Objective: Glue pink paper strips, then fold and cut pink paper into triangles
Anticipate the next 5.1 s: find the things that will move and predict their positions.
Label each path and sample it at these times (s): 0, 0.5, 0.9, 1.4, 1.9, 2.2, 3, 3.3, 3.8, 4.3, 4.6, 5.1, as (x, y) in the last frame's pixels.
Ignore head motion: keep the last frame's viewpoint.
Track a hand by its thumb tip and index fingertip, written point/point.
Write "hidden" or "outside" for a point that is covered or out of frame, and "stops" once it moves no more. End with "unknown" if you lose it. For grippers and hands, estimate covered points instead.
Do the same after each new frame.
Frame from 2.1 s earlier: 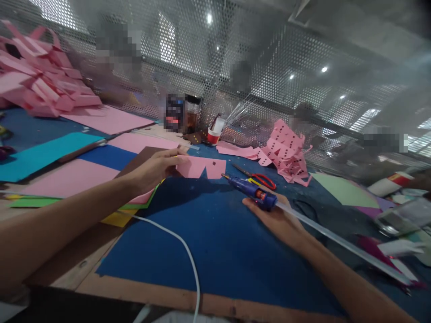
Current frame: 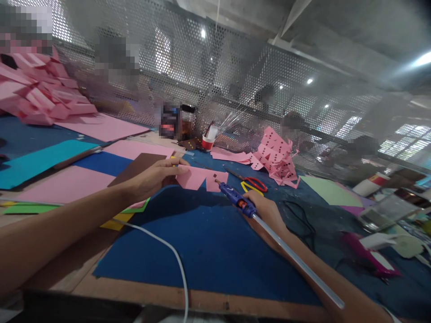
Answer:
notched pink paper strip: (202, 177) (202, 176) (201, 175) (200, 174) (201, 174) (201, 174) (200, 174) (200, 174) (201, 174) (201, 174) (200, 173) (190, 162)
blue hot glue gun: (240, 200) (240, 200) (239, 201) (239, 201) (239, 201) (238, 201) (238, 201) (238, 201) (239, 201) (238, 200) (241, 200) (251, 184)
left hand: (191, 170)/(189, 173) (190, 169)/(188, 172) (188, 168)/(187, 171) (188, 167)/(187, 170) (189, 168)/(187, 170) (189, 168)/(187, 170) (188, 168)/(187, 170) (188, 168)/(187, 170) (188, 167)/(188, 169) (188, 167)/(187, 169) (188, 166)/(186, 169) (181, 157)/(179, 158)
right hand: (239, 208)/(240, 202) (240, 208)/(240, 203) (241, 209)/(239, 204) (241, 209)/(240, 205) (242, 210)/(241, 206) (242, 210)/(242, 207) (240, 209)/(243, 208) (240, 209)/(243, 208) (239, 207)/(244, 207) (239, 208)/(243, 208) (237, 207)/(241, 206) (238, 194)/(243, 198)

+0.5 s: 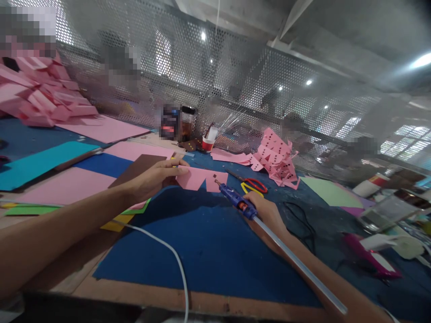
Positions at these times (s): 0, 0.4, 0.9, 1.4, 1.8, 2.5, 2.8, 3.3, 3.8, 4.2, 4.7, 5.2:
notched pink paper strip: (202, 178) (201, 176) (200, 176) (201, 176) (201, 176) (201, 176) (201, 176) (201, 175) (201, 175) (200, 175) (191, 163) (184, 161)
blue hot glue gun: (240, 201) (240, 202) (239, 202) (239, 202) (238, 202) (238, 202) (238, 202) (239, 202) (239, 201) (241, 201) (251, 185) (244, 182)
left hand: (190, 171)/(188, 174) (188, 169)/(187, 172) (188, 168)/(187, 171) (189, 169)/(188, 171) (189, 169)/(188, 171) (188, 169)/(187, 171) (189, 169)/(188, 171) (188, 169)/(188, 170) (189, 168)/(187, 171) (188, 167)/(186, 170) (181, 158)/(179, 159) (176, 155)/(171, 159)
right hand: (240, 209)/(240, 204) (241, 210)/(240, 205) (241, 211)/(240, 206) (242, 211)/(241, 207) (242, 211)/(242, 208) (240, 210)/(243, 209) (240, 210)/(243, 209) (239, 208)/(244, 208) (239, 209)/(244, 209) (237, 208)/(242, 207) (239, 195)/(243, 199) (237, 189)/(238, 190)

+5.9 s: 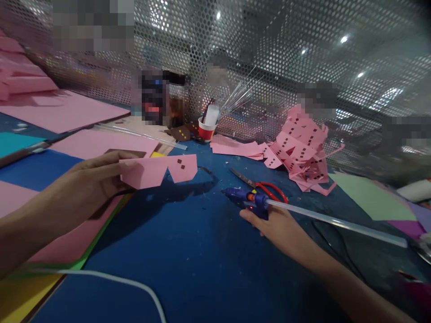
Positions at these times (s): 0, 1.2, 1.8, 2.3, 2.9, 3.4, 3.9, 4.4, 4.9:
notched pink paper strip: hidden (161, 171) (174, 195) (177, 199) (177, 204) (177, 206) (176, 209) stops
blue hot glue gun: (251, 199) (262, 205) (253, 249) (248, 262) (250, 269) (250, 269) (250, 273) (248, 273) (249, 278)
right hand: (242, 210)/(244, 209) (248, 217)/(251, 217) (251, 261)/(248, 251) (257, 274)/(245, 264) (255, 275)/(248, 263) (260, 269)/(249, 263) (263, 265)/(251, 260) (271, 265)/(252, 262) (275, 266)/(253, 263)

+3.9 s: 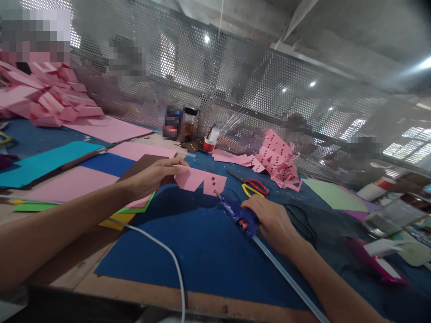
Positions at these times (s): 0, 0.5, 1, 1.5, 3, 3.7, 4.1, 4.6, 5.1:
notched pink paper strip: (200, 179) (201, 180) (201, 180) (201, 182) (201, 182) (201, 181) (202, 181) (202, 181) (221, 186)
blue hot glue gun: (241, 217) (240, 218) (241, 219) (238, 219) (241, 216) (241, 215) (241, 215) (244, 213) (258, 185)
left hand: (189, 171)/(189, 173) (189, 172)/(189, 174) (189, 172)/(189, 174) (188, 173)/(188, 174) (189, 173)/(188, 174) (189, 170)/(188, 173) (189, 171)/(188, 174) (189, 172)/(189, 174) (209, 177)/(207, 180)
right hand: (248, 213)/(241, 210) (253, 213)/(242, 211) (255, 211)/(242, 211) (249, 208)/(244, 209) (253, 205)/(246, 205) (244, 214)/(240, 208) (245, 213)/(240, 208) (246, 211)/(241, 208) (251, 191)/(251, 194)

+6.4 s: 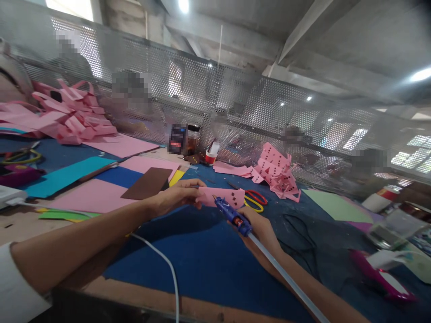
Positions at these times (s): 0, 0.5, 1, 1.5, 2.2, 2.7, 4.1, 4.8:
right hand: (236, 223)/(234, 219) (235, 222)/(235, 221) (236, 223)/(234, 220) (238, 224)/(235, 221) (240, 226)/(235, 221) (239, 226)/(235, 222) (242, 228)/(237, 224) (244, 229)/(237, 224)

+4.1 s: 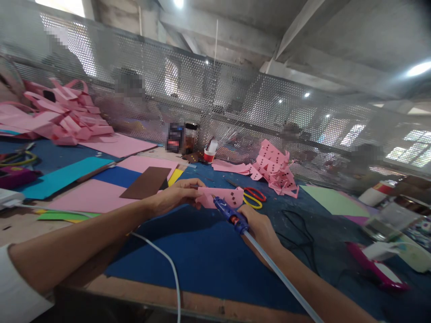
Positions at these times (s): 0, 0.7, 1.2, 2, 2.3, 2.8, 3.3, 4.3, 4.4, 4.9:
notched pink paper strip: (220, 196) (220, 196) (219, 195) (209, 179) (198, 174) (188, 169) stops
blue hot glue gun: (232, 216) (233, 216) (233, 216) (240, 207) (239, 204) (229, 193) (230, 197) stops
left hand: (205, 194)/(205, 193) (205, 194)/(205, 193) (204, 194)/(204, 192) (197, 178)/(195, 177) (188, 172)/(185, 172) (177, 166)/(174, 167) (175, 166)/(172, 165) (177, 167)/(174, 169) stops
right hand: (241, 225)/(237, 221) (243, 225)/(237, 221) (243, 224)/(239, 223) (232, 214)/(239, 220) (231, 210)/(236, 217) (223, 200)/(229, 204) (224, 205)/(231, 211) (222, 204)/(229, 211) (222, 205)/(229, 211) (222, 204)/(227, 208)

